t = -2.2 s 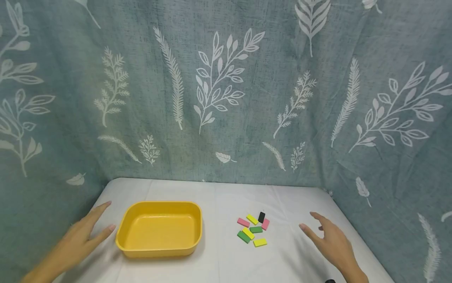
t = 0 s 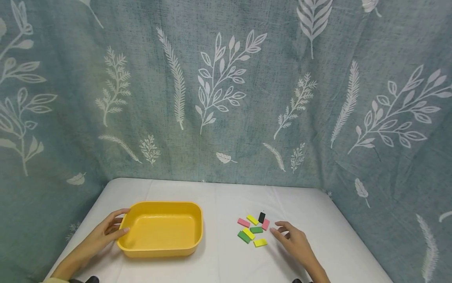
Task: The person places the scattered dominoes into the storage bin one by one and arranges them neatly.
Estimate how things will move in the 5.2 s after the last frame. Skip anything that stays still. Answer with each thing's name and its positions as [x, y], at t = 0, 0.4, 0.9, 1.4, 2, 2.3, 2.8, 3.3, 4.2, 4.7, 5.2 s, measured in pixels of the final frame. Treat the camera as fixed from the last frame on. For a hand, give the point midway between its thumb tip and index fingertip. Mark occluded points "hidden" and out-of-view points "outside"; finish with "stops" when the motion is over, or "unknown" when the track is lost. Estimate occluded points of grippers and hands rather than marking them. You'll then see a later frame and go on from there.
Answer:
pink domino: [266, 224] [266, 224] [266, 224] [266, 224] [265, 224] [266, 224] [266, 224] [267, 223] [256, 216] [245, 211] [233, 207]
right hand: [276, 223] [274, 222] [272, 221] [270, 221] [269, 221] [269, 222] [271, 223] [272, 223] [261, 215] [251, 210] [239, 206]

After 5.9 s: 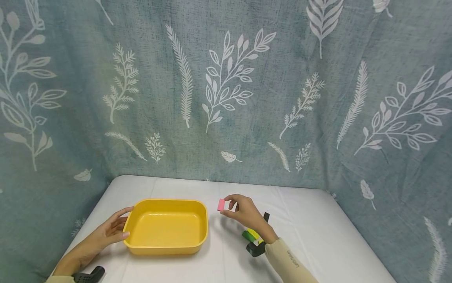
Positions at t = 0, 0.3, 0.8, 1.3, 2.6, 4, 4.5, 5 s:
pink domino: [221, 205] [215, 205] [203, 205] [188, 207] [163, 207] [147, 215] [144, 219] [144, 221]
right hand: [227, 204] [222, 205] [210, 204] [195, 206] [172, 206] [158, 213] [156, 217] [155, 218]

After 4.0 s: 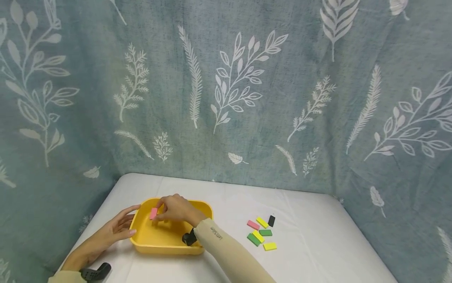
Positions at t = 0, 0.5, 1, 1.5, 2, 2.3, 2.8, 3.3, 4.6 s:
right hand: [164, 212] [162, 216] [161, 217] [166, 208] [190, 204] [204, 203] [232, 204] [256, 209] [275, 234]

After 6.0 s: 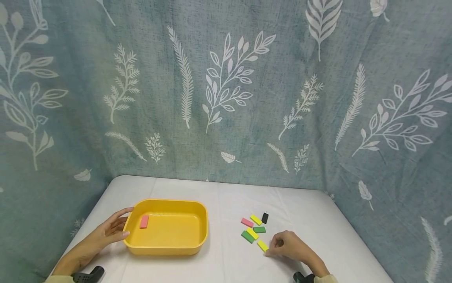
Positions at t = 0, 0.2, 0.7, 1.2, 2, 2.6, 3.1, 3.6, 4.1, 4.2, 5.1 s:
yellow domino: [263, 246] [263, 245] [263, 245] [264, 245] [260, 235] [252, 224] [244, 218] [234, 212] [221, 206] [217, 204] [194, 200]
right hand: [273, 247] [272, 248] [268, 241] [268, 242] [265, 233] [257, 223] [250, 216] [240, 212] [228, 206] [224, 205] [202, 201]

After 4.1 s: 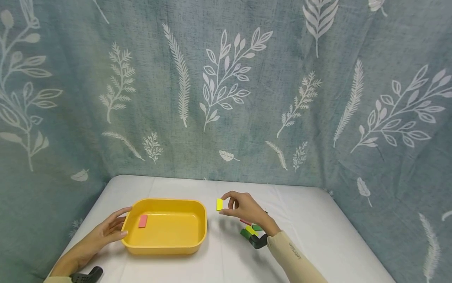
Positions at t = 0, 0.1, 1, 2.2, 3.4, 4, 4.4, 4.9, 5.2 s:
yellow domino: [220, 204] [215, 203] [192, 199] [170, 203] [158, 208] [152, 214] [149, 220] stops
right hand: [226, 205] [222, 203] [200, 200] [179, 202] [168, 207] [162, 213] [160, 218] stops

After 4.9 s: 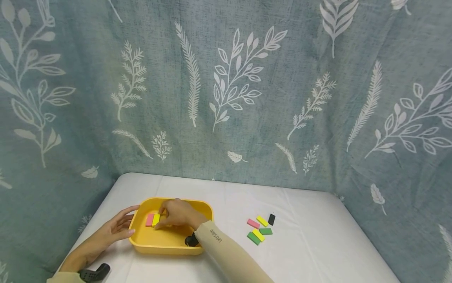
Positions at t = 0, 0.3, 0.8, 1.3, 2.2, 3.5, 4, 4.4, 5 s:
right hand: [166, 219] [166, 218] [167, 216] [176, 210] [212, 206] [269, 222] [271, 227] [274, 231] [272, 231]

